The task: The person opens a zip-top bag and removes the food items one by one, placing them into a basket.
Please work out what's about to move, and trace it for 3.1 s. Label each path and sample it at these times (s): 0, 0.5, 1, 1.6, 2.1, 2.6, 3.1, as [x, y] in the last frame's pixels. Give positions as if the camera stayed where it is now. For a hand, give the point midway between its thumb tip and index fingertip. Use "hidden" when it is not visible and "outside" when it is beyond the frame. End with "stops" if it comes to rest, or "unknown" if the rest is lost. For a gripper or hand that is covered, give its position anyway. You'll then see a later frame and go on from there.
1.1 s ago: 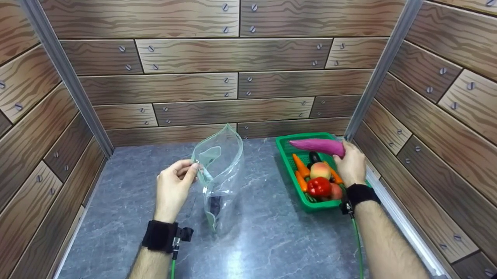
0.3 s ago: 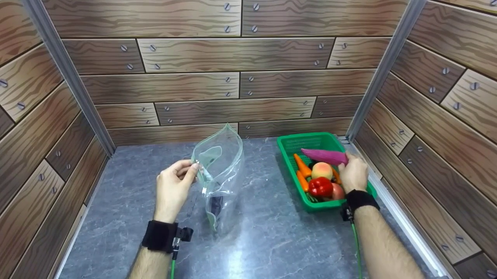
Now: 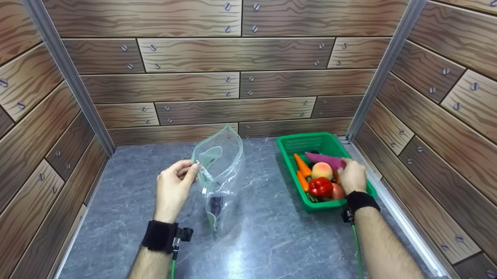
clear zip-top bag with green print: [219, 177] [220, 177] [225, 179] [232, 181] [234, 184] [232, 187] [233, 189]
left hand: [207, 167] [208, 168] [215, 170] [226, 172] [231, 175] [232, 179] [232, 184]
right hand: [346, 165] [339, 159] [320, 143] [289, 139] [263, 157] [248, 166] [244, 177]

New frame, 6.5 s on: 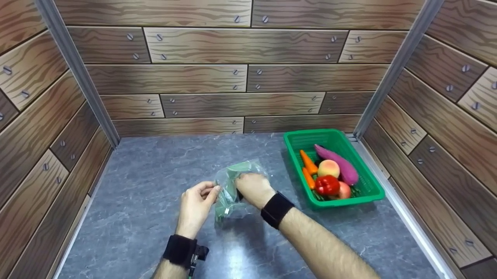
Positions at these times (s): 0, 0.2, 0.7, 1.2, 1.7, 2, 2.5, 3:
clear zip-top bag with green print: [231, 191] [231, 191] [208, 177] [179, 159] [187, 170] [183, 175] [183, 179] hidden
dark purple eggplant: [239, 194] [237, 184] [240, 157] [298, 139] [314, 161] [313, 164] [309, 168] hidden
left hand: [228, 188] [225, 184] [205, 164] [179, 151] [189, 168] [197, 176] [205, 183] unknown
right hand: [252, 187] [251, 183] [259, 158] [316, 145] [328, 163] [325, 166] [317, 171] unknown

